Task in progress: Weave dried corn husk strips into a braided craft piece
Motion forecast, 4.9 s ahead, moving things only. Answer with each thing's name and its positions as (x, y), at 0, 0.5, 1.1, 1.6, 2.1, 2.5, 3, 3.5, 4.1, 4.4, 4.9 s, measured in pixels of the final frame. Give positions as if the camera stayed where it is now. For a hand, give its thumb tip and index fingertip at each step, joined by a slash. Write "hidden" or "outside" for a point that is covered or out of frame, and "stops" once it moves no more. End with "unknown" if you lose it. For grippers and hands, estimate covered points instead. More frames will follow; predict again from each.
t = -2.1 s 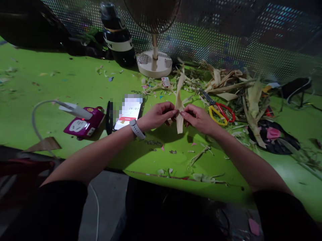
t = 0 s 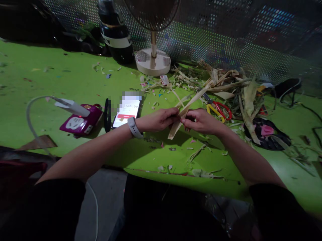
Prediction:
pale corn husk strip: (184, 110) (185, 104) (186, 104) (177, 105) outside (176, 98) (184, 102) (184, 106) (164, 86) (166, 91) (169, 96)
narrow tapered corn husk strip: (177, 96) (177, 96) (177, 96) (177, 96) (177, 96) (177, 96) (177, 96) (177, 96) (183, 105) (200, 97) (193, 100)
left hand: (177, 120)/(175, 122) (177, 119)/(177, 120) (175, 111)/(177, 113) (177, 101)/(173, 104) (101, 38)/(124, 53) (175, 106)/(173, 107) (181, 117)/(176, 112) (182, 117)/(179, 122) (163, 99)/(166, 103) (165, 100)/(165, 104) (171, 108)/(165, 100)
right hand: (181, 122)/(183, 126) (180, 120)/(184, 124) (180, 115)/(183, 118) (199, 101)/(201, 103) (218, 91)/(221, 94) (180, 109)/(186, 115) (179, 111)/(179, 110) (192, 94)/(196, 101) (185, 114)/(190, 114) (192, 101)/(201, 101) (188, 102)/(194, 105)

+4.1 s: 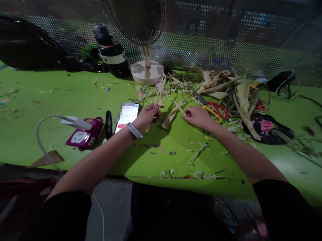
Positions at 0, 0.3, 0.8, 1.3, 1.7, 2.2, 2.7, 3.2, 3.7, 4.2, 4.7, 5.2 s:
pale corn husk strip: (159, 94) (161, 98) (166, 102) (164, 94) (163, 98) (163, 98) (163, 98) (163, 98) (163, 98) (163, 98) hidden hidden
narrow tapered corn husk strip: (180, 109) (194, 101) (187, 104) (184, 111) (185, 110) (188, 108) (182, 111) (174, 112) (164, 133) hidden hidden hidden
long corn husk strip with a wide end: (172, 115) (172, 115) (172, 115) (172, 115) (172, 115) (170, 110) (174, 138) (165, 131) (169, 114) (171, 124) stops
bunch of dried corn husks: (212, 82) (212, 82) (212, 82) (212, 82) (212, 82) (212, 82) (212, 82) (212, 82) (212, 82) (212, 82) (211, 82) (207, 78)
left hand: (160, 106)/(163, 109) (161, 107)/(162, 110) (168, 113)/(162, 106) (160, 106)/(159, 99) (158, 103)/(158, 97) (164, 117)/(163, 112) (166, 120)/(170, 120) (170, 113)/(174, 112) (171, 110)/(172, 109) (172, 114)/(170, 105) (194, 95)/(195, 89) (199, 92)/(198, 85)
right hand: (182, 118)/(187, 117) (187, 105)/(196, 104) (183, 107)/(189, 108) (181, 114)/(186, 114) (181, 114)/(188, 113) (182, 111)/(186, 103) (185, 111)/(184, 106) (176, 115)/(180, 120) (168, 116)/(169, 121) (215, 94)/(213, 93) (207, 99)/(206, 100) (201, 102)/(201, 102)

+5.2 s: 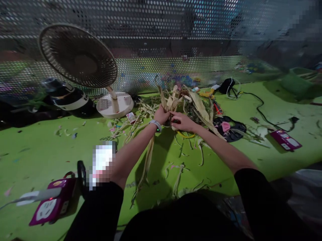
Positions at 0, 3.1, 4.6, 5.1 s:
long flat corn husk strip: hidden hidden (172, 96) (174, 105)
bunch of dried corn husks: (171, 102) (163, 108) (180, 120) (180, 120)
left hand: (169, 114)/(167, 107) (169, 114)/(164, 122) (168, 111)/(168, 110) (160, 107)/(159, 108)
right hand: (172, 124)/(172, 124) (173, 107)/(176, 102) (172, 109)/(172, 104) (177, 107)/(177, 102)

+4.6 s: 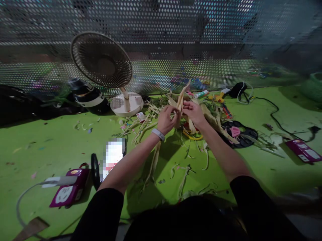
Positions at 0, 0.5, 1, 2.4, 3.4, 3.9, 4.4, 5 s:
long flat corn husk strip: (182, 97) (183, 106) (186, 99) (186, 103) (186, 102) (187, 112) (202, 96) (172, 127)
left hand: (177, 112)/(177, 111) (169, 108)/(168, 109) (186, 114)/(179, 107) (180, 109)/(178, 114) (176, 116)/(177, 119) (184, 116)/(185, 117) (179, 89)/(173, 84) (171, 142)/(174, 149)
right hand: (181, 110)/(182, 105) (186, 108)/(186, 104) (187, 107)/(187, 103) (179, 111)/(183, 112) (181, 114)/(181, 116) (188, 112)/(187, 113) (190, 105)/(192, 106) (175, 112)/(180, 114)

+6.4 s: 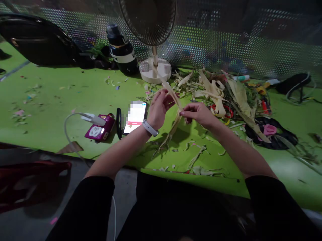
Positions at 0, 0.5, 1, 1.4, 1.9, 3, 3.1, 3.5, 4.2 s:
long corn husk strip with a wide end: (172, 132) (172, 132) (172, 132) (172, 132) (172, 132) (177, 131) (177, 126) hidden hidden
long flat corn husk strip: (172, 94) (174, 104) (177, 106) (178, 98) (175, 100) (174, 100) (170, 95) (180, 112) (166, 92)
forked corn husk piece: hidden hidden hidden hidden hidden hidden hidden (205, 80) (182, 99)
left hand: (164, 89)/(172, 91) (170, 108)/(168, 114) (177, 117)/(173, 122) (175, 108)/(175, 115) (174, 109)/(172, 115) (174, 108)/(174, 113) (169, 103)/(171, 109) (171, 114)/(171, 117) (169, 102)/(175, 105)
right hand: (178, 115)/(182, 116) (183, 117)/(179, 115) (181, 111)/(177, 109) (184, 109)/(181, 110) (205, 94)/(201, 94) (193, 125)/(189, 124) (195, 122)/(194, 123) (201, 94)/(202, 96) (181, 108)/(180, 110)

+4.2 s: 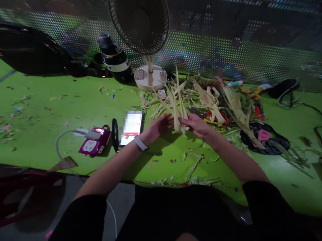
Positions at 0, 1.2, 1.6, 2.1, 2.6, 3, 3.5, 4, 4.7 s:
long flat corn husk strip: (163, 103) (160, 107) (172, 108) (162, 100) hidden hidden hidden hidden hidden
forked corn husk piece: (179, 110) (178, 115) (179, 113) (189, 133) stops
bunch of dried corn husks: (209, 99) (209, 99) (209, 99) (209, 99) (206, 101) (213, 89) (213, 86) (206, 86) (210, 86)
left hand: (166, 113)/(172, 115) (172, 121)/(171, 118) (174, 122)/(175, 118) (166, 107)/(169, 106) (195, 95)/(192, 89) (215, 90)/(209, 95) (218, 102)/(212, 94) (196, 83)/(197, 84) (209, 91)/(209, 93)
right hand: (178, 120)/(177, 120) (174, 122)/(177, 122) (174, 123)/(176, 119) (220, 107)/(219, 111) (209, 105)/(215, 99) (212, 103)/(214, 89) (216, 96)/(219, 97) (225, 92)/(221, 95) (211, 103)/(207, 100)

